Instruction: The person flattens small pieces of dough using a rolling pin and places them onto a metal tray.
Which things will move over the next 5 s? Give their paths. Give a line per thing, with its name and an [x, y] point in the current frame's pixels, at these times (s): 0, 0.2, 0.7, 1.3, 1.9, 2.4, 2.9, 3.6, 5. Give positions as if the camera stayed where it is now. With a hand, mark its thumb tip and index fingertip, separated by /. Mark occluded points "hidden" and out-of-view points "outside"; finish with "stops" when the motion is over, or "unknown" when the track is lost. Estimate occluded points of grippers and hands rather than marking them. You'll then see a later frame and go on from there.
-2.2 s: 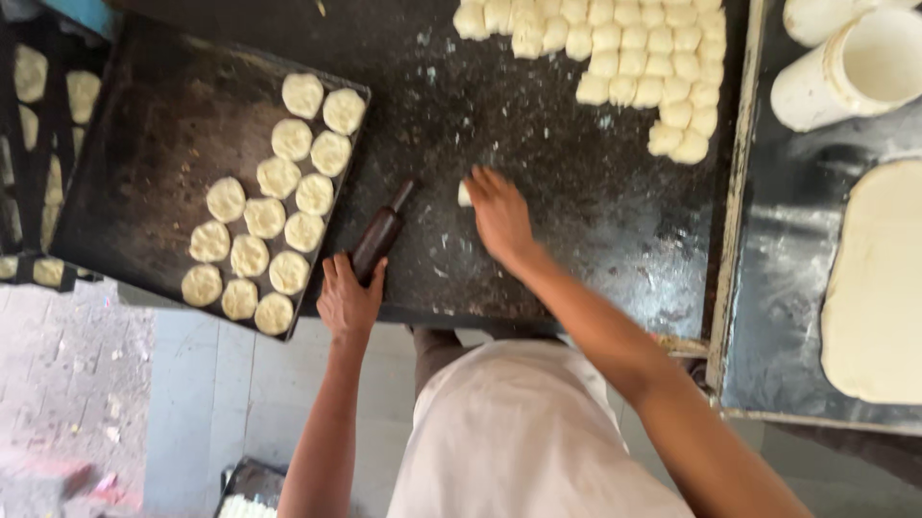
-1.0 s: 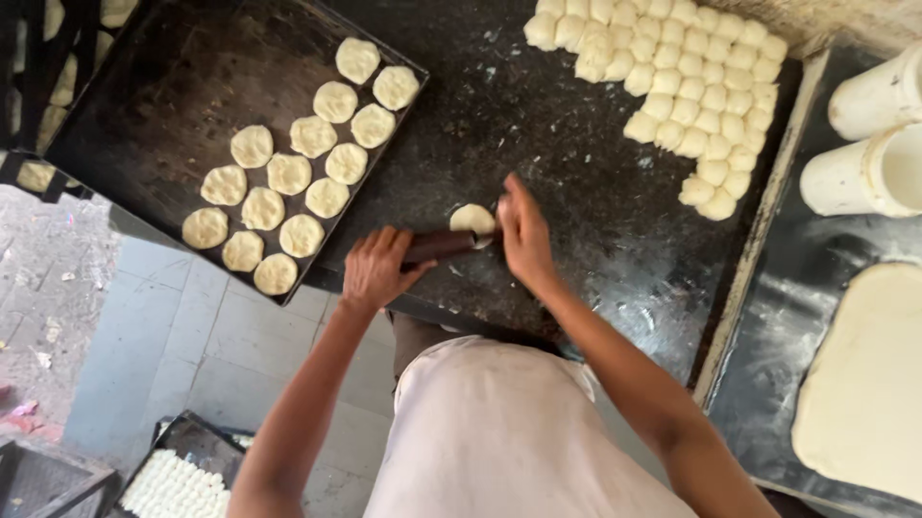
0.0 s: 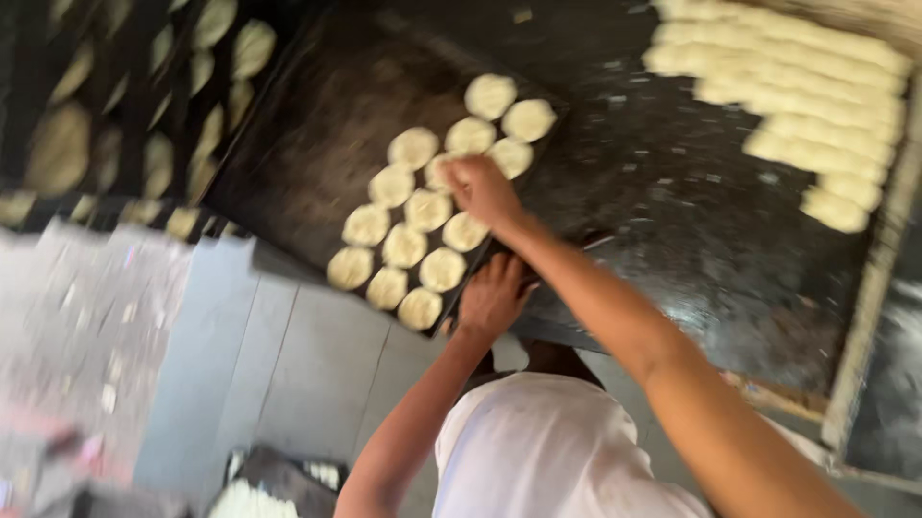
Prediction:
dark wooden rolling pin: [545, 263] [553, 255] [557, 247] [555, 242] [598, 265] [553, 237] [537, 265] [556, 245] [561, 235]
small dough piece: [761, 144] [761, 144] [659, 227] [614, 245] [620, 266] [606, 256] [431, 97] stops
left hand: [532, 285]/[513, 262] [539, 282]/[517, 260] [558, 269]/[526, 255] [557, 266]/[524, 248] [603, 277]/[566, 253] [561, 266]/[527, 251] [547, 277]/[521, 252] [550, 271]/[524, 251] [562, 256]/[525, 244]
right hand: [445, 171]/[443, 166] [609, 176]/[608, 171] [690, 243]/[690, 221] [617, 270]/[613, 227] [629, 207]/[624, 201] [612, 256]/[621, 241] [454, 117]/[442, 111] [644, 148]/[651, 148] [623, 234]/[601, 222]

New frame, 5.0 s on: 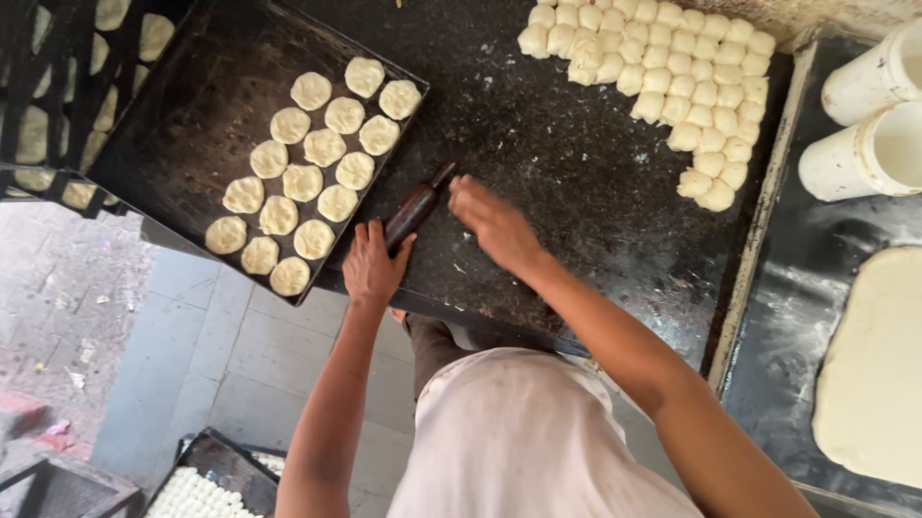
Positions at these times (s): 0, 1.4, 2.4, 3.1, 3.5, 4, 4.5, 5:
dark wooden rolling pin: [411, 213] [394, 214] [402, 224] [420, 204] [409, 208] [436, 220] [437, 270] [440, 255]
small dough piece: hidden [458, 246] [324, 47] stops
small dough piece: hidden hidden hidden [517, 198] [492, 216] [463, 239] [463, 239] [316, 237]
left hand: [410, 233]/[375, 221] [394, 233]/[361, 223] [392, 249]/[369, 226] [420, 227]/[384, 212] [414, 232]/[380, 218] [436, 250]/[402, 227] [425, 278]/[402, 247] [406, 254]/[381, 237]
right hand: [479, 214]/[453, 201] [440, 237]/[439, 230] [392, 116]/[388, 98] [522, 222]/[526, 184] [483, 219]/[452, 208] [481, 223]/[478, 198] [483, 221]/[489, 195] [319, 231]/[317, 226]

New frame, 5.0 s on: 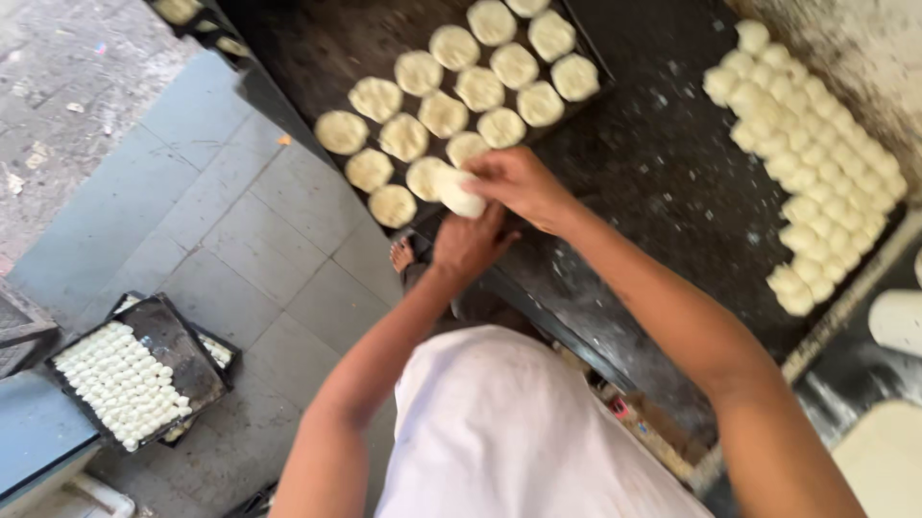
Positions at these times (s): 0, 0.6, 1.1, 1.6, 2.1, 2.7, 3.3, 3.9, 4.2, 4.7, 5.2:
dark wooden rolling pin: [551, 256] [549, 239] [538, 216] [534, 206] [547, 204] [564, 235] [530, 204] [528, 216] [525, 222] [538, 209] [541, 187]
small dough piece: [460, 191] [325, 91] stops
small dough piece: [784, 282] [784, 282] [806, 289] [621, 228] [594, 239] [577, 261] [563, 254] [344, 42] [365, 57] stops
small dough piece: [797, 299] [797, 299] [797, 299] [797, 299] [797, 299] [797, 299] [797, 299] [797, 299] [797, 299] [825, 292] [627, 211]
left hand: [516, 240]/[497, 212] [511, 251]/[513, 237] [525, 238]/[505, 202] [529, 226]/[502, 195] [540, 224]/[516, 193] [563, 248]/[539, 209] [518, 224]/[497, 193] [499, 231]/[499, 215] [501, 240]/[498, 222] [532, 231]/[509, 199] [534, 212]/[506, 185]
right hand: [467, 187]/[462, 179] [386, 127]/[364, 106] [784, 280]/[811, 284] [608, 253]/[633, 226] [577, 258]/[604, 212] [621, 205]/[617, 202] [549, 237]/[551, 232] [361, 38]/[340, 24] [453, 100]/[447, 82] [832, 291]/[848, 278] [647, 223]/[655, 196]

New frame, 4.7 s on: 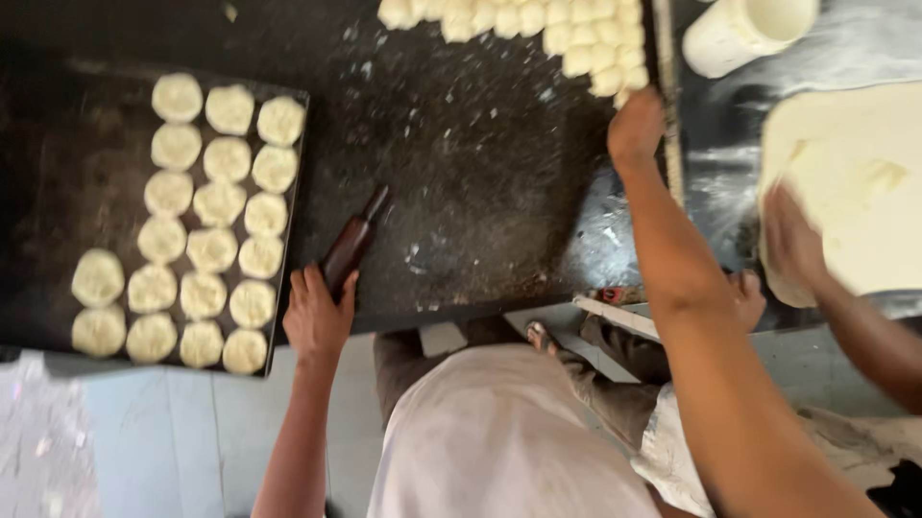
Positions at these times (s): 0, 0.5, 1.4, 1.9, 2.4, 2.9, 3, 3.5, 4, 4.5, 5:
dark wooden rolling pin: [346, 253] [328, 238] [391, 264] [330, 257] [339, 261] [360, 250] [357, 252] [361, 264] [361, 245] [364, 230] [405, 233]
small dough piece: [628, 98] [419, 186] [408, 255] [397, 255] [228, 244] [120, 218] stops
small dough piece: hidden [569, 69] [569, 69] [569, 69] [569, 69] [580, 69] [582, 70] [594, 70] [463, 201] [432, 202] [430, 240]
left hand: [357, 275]/[316, 268] [342, 261]/[300, 262] [395, 279]/[351, 265] [348, 281]/[302, 280] [350, 282]/[313, 279] [356, 288]/[331, 274] [352, 286]/[327, 277] [366, 276]/[326, 268] [371, 260]/[327, 263] [378, 257]/[332, 251] [402, 236]/[356, 225]
right hand: [620, 101]/[620, 82] [428, 190]/[413, 166] [410, 202]/[402, 196] [401, 248]/[395, 229] [236, 241]/[227, 236] [143, 197]/[142, 210] [197, 190]/[203, 204] [589, 58]/[595, 43] [466, 199]/[454, 164] [431, 268]/[418, 211] [422, 166]/[418, 160]

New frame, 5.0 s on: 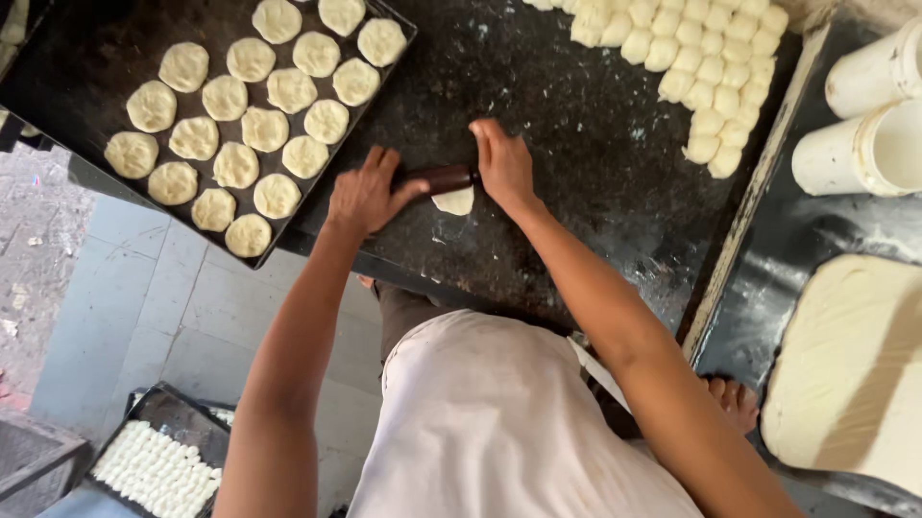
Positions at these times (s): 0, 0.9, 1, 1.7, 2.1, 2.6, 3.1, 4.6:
dark wooden rolling pin: [434, 180] [365, 163] [358, 174] [389, 171] [394, 150] [375, 138] [386, 165] [372, 160]
small dough piece: [454, 197] [252, 27] outside outside stops
small dough piece: [702, 148] [702, 148] [702, 148] [702, 148] [729, 94] [481, 110] [448, 192] outside
left hand: [429, 181]/[393, 151] [364, 189]/[338, 159] [363, 193]/[339, 162] [375, 199]/[352, 171] [392, 170]/[357, 147] [381, 174]/[345, 152] [390, 173]/[351, 155] [373, 184]/[353, 151]
right hand: [479, 125]/[479, 118] [265, 45]/[261, 37] outside [467, 72]/[484, 106] [722, 101]/[733, 71] [490, 124]/[475, 102] [417, 213]/[432, 170] outside

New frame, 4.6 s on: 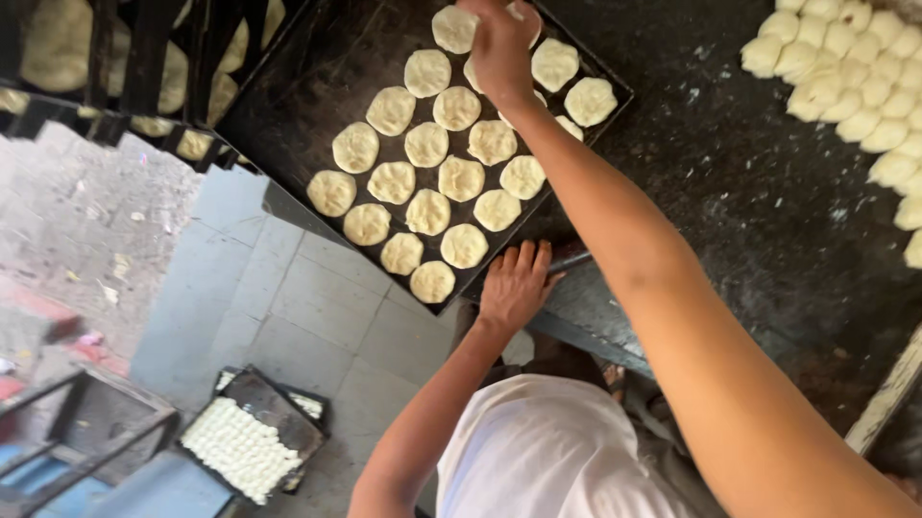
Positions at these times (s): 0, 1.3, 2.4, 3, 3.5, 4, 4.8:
dark wooden rolling pin: [559, 258] [584, 235] [636, 310] [583, 265] [591, 262] [604, 238] [617, 251]
small dough piece: [455, 29] [449, 51] [449, 51] [449, 51] [449, 51] [449, 51] hidden
small dough piece: [915, 250] [675, 211] [661, 288] [489, 89] hidden hidden hidden
small dough piece: [761, 56] [761, 56] [761, 56] [761, 56] [761, 56] [734, 104] [669, 258]
left hand: [557, 280]/[539, 247] [584, 259]/[552, 236] [621, 320]/[614, 278] [576, 286]/[549, 256] [578, 289]/[557, 257] [600, 265]/[567, 242] [609, 284]/[584, 262]
right hand: [481, 16]/[457, 14] [691, 230]/[679, 209] [700, 270]/[700, 247] [513, 94]/[510, 88] [580, 114]/[577, 119] [799, 115]/[808, 88] [651, 321]/[667, 267]

